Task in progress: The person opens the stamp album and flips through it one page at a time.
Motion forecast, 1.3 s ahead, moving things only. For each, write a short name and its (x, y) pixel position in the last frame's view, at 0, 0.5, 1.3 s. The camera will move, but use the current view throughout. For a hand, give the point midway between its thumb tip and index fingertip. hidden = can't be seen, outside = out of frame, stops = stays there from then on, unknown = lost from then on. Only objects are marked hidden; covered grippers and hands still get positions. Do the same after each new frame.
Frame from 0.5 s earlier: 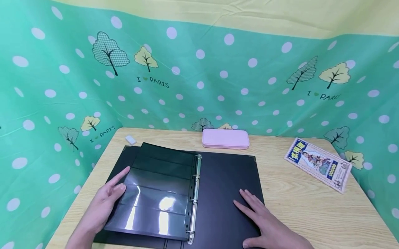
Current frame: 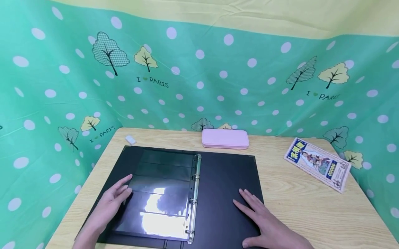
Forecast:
left hand: (128, 182) (136, 186) unknown

